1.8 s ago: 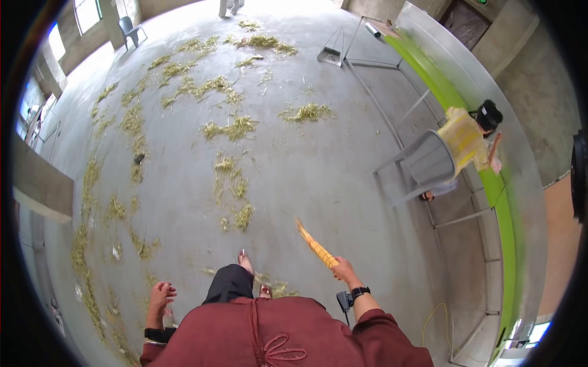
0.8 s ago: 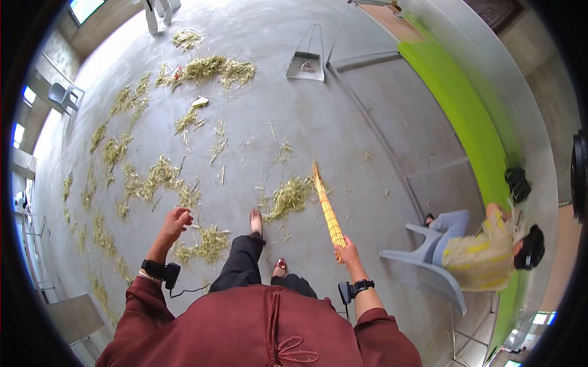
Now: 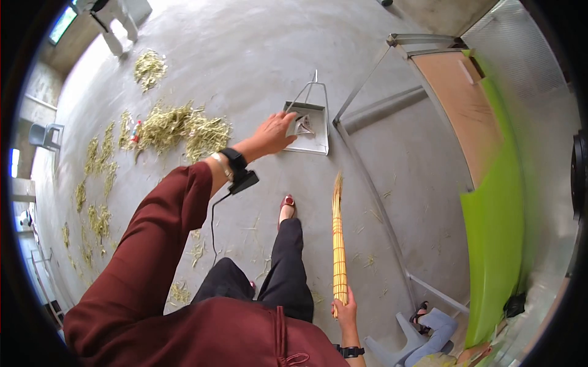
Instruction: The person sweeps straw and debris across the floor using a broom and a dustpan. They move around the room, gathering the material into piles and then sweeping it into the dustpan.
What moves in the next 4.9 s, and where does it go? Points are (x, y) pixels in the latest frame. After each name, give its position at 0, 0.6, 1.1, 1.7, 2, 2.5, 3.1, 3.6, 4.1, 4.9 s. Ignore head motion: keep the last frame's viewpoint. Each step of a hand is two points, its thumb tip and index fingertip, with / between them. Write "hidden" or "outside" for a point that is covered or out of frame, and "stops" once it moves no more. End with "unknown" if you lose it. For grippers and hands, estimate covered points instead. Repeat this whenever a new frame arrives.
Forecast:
yellow straw broom: (338, 240) (343, 156) (291, 67) (133, 167) (140, 126) (152, 124) (198, 71) (145, 113) (238, 47) (113, 128)
long-handled metal dustpan: (306, 128) (299, 116) (210, 129) (166, 232) (184, 231) (188, 215) (188, 207) (186, 186) (185, 181) (178, 179)
plastic bottle with red cap: (137, 131) (137, 131) (137, 131) (137, 131) (137, 131) (137, 131) (137, 131) (137, 131) (137, 131) (116, 125)
large pile of straw: (179, 128) (179, 128) (179, 128) (179, 128) (179, 128) (145, 124) (135, 125) (137, 124) (146, 127) (126, 165)
left hand: (294, 137)/(294, 114) (297, 80)/(293, 79) (154, 142)/(156, 136) (127, 255)/(130, 254) (137, 263)/(141, 263) (143, 251)/(147, 252) (147, 230)/(151, 231) (144, 202)/(147, 203) (142, 192)/(145, 194) (137, 183)/(142, 183)
right hand: (335, 300)/(346, 286) (348, 226)/(361, 214) (298, 80)/(305, 74) (140, 180)/(146, 172) (158, 123)/(159, 115) (159, 138)/(160, 126) (209, 71)/(213, 65) (155, 111)/(158, 106) (238, 49)/(239, 50) (126, 107)/(127, 109)

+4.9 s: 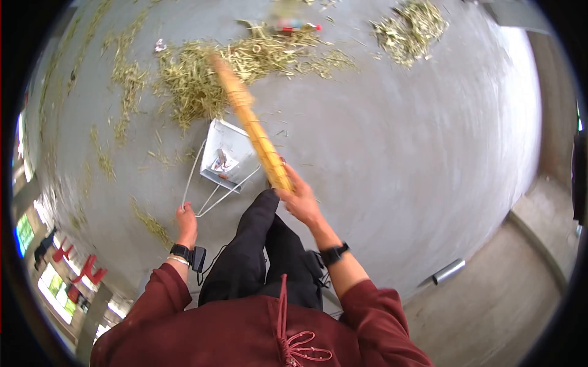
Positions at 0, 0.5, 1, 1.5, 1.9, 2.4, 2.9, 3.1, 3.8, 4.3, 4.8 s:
yellow straw broom: (252, 124) (348, 86) (345, 69) (386, 46) (395, 51) (361, 44) (478, 106) (475, 102) (486, 49) outside (484, 28)
long-handled metal dustpan: (228, 156) (225, 149) (242, 137) (284, 112) (300, 89) (309, 71) (337, 59) (342, 57) (372, 49) (374, 41) (356, 42)
plastic bottle with red cap: (298, 27) (284, 15) stops
large pile of straw: (230, 66) (208, 64) stops
small pile of straw: (410, 31) (410, 31) (410, 31) (410, 31) (410, 31) (410, 31) (410, 31) (410, 31) (410, 31) outside outside
left hand: (187, 205)/(191, 205) (187, 203)/(191, 202) (198, 202)/(201, 200) (230, 184)/(234, 184) (244, 151)/(246, 154) (259, 116)/(260, 119) (291, 89)/(289, 94) (300, 83)/(297, 90) (345, 69)/(341, 74) (358, 69)/(356, 71) (342, 66)/(341, 71)
right hand: (281, 192)/(286, 167) (332, 110)/(338, 109) (375, 141)/(380, 116) (375, 74)/(386, 64) (421, 110)/(422, 90) (375, 86)/(373, 76) (477, 128)/(477, 124) (468, 107)/(470, 110) (493, 71)/(492, 68) (439, 31)/(430, 26) (496, 52)/(495, 49)

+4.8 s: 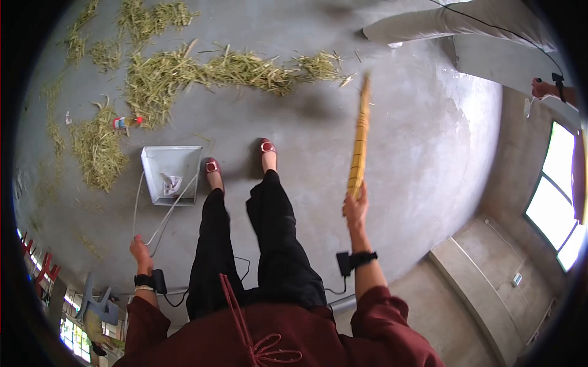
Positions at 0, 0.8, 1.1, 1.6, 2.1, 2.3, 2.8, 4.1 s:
yellow straw broom: (360, 142) (223, 114) (344, 77) (319, 57) (352, 49) (330, 47) (350, 35) (117, 134)
long-handled metal dustpan: (171, 174) (173, 169) (172, 168) (171, 165) (170, 165) (169, 166) (169, 163) (133, 188)
small pile of straw: (234, 72) (166, 74) (163, 73) (163, 73) (163, 73) (163, 73) (163, 73) (121, 100)
right hand: (349, 194)/(360, 180) (258, 186)/(261, 152) (350, 141)/(363, 116) (331, 108)/(336, 86) (356, 89)/(365, 72) (337, 90)/(344, 72) (341, 63)/(342, 59) (115, 151)/(118, 143)

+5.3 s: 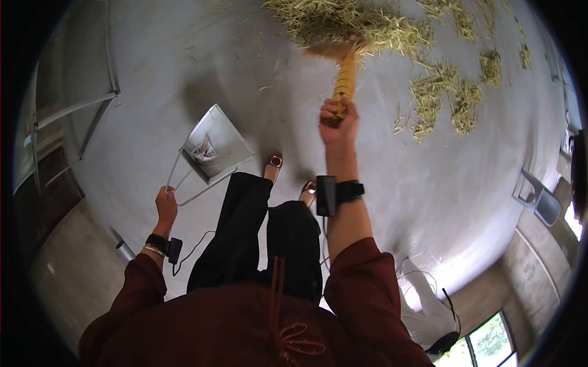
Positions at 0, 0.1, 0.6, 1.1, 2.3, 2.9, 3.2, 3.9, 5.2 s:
yellow straw broom: (344, 81) (361, 73) (281, 153) (325, 52) (237, 27) (205, 25) outside (107, 168) (132, 197)
long-handled metal dustpan: (215, 147) (215, 146) (217, 176) (225, 197) (202, 190) (197, 178) (191, 173) (162, 193) (165, 204)
plastic bottle with red cap: (346, 59) (346, 58) (336, 38) stops
large pile of straw: (331, 20) (320, 15) (337, 2) (311, 0) (234, 4) outside outside (381, 1) (381, 1)
left hand: (169, 191)/(172, 190) (166, 196)/(169, 195) (165, 253)/(174, 258) (191, 275)/(199, 276) (201, 252)/(208, 253) (185, 249)/(195, 250) (181, 250)/(191, 249) (168, 242)/(175, 242) (174, 243)/(179, 242)
right hand: (343, 98)/(339, 99) (353, 112)/(345, 112) (310, 200)/(309, 196) (370, 67)/(364, 60) (273, 43)/(274, 47) (227, 17)/(232, 18) outside (112, 160)/(115, 164) (134, 192)/(136, 194)

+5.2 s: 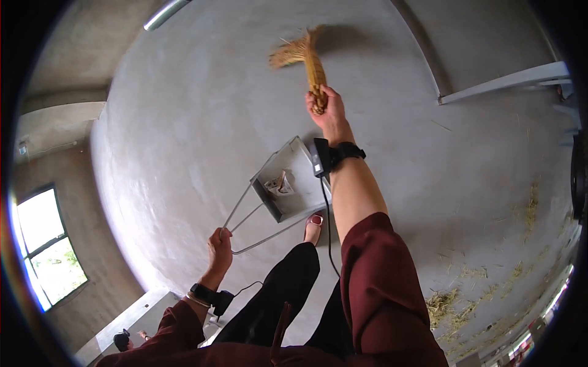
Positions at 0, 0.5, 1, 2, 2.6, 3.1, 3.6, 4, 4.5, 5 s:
yellow straw broom: (312, 69) (468, 257) (447, 247) (386, 343) (447, 357) (457, 350) (477, 351) (472, 353) (495, 343) (507, 293)
long-handled metal dustpan: (288, 181) (306, 196) (319, 208) (342, 278) (381, 272) (446, 283) (471, 289) (478, 293) (491, 304) (485, 274)
left hand: (225, 229)/(229, 237) (228, 234)/(231, 239) (229, 232)/(230, 235) (203, 315)/(207, 311) (272, 292)/(266, 290) (415, 288)/(404, 284) (465, 294)/(456, 290) (476, 299)/(469, 296) (483, 323)/(475, 319) (476, 295)/(465, 295)
right hand: (321, 84)/(316, 87) (455, 295)/(449, 291) (433, 290)/(432, 277) outside/(373, 355) outside/(426, 366) outside/(442, 358) (463, 362)/(465, 357) outside/(459, 361) (474, 363)/(478, 356) (497, 315)/(497, 306)

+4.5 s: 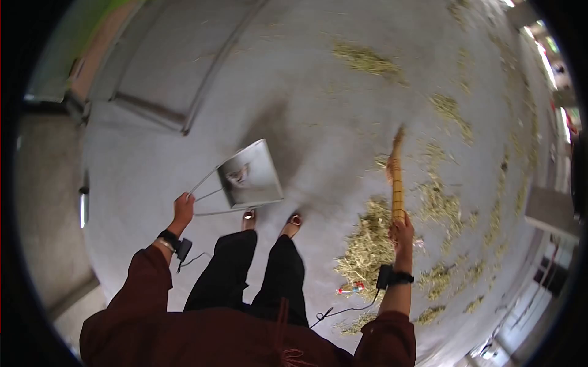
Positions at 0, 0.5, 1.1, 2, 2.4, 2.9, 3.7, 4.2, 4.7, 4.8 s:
yellow straw broom: (397, 179) (294, 150) (331, 138) (328, 102) (251, 97) (340, 94) (171, 97) (188, 68) (222, 77) (222, 78)
long-handled metal dustpan: (250, 176) (239, 170) (213, 155) (215, 153) (218, 152) (211, 151) (185, 136) (187, 132) (197, 131) (198, 130)
left hand: (191, 193)/(190, 197) (189, 189)/(190, 195) (174, 186)/(176, 191) (172, 187)/(175, 193) (174, 180)/(177, 186) (172, 177)/(174, 184) (162, 165)/(166, 170) stops
right hand: (397, 221)/(401, 210) (320, 168)/(315, 165) (350, 180)/(348, 178) (343, 134)/(340, 134) (268, 106)/(265, 108) (358, 129)/(349, 127) (179, 102)/(179, 102) (198, 77)/(199, 77) (239, 78)/(240, 83) (244, 78)/(243, 85)

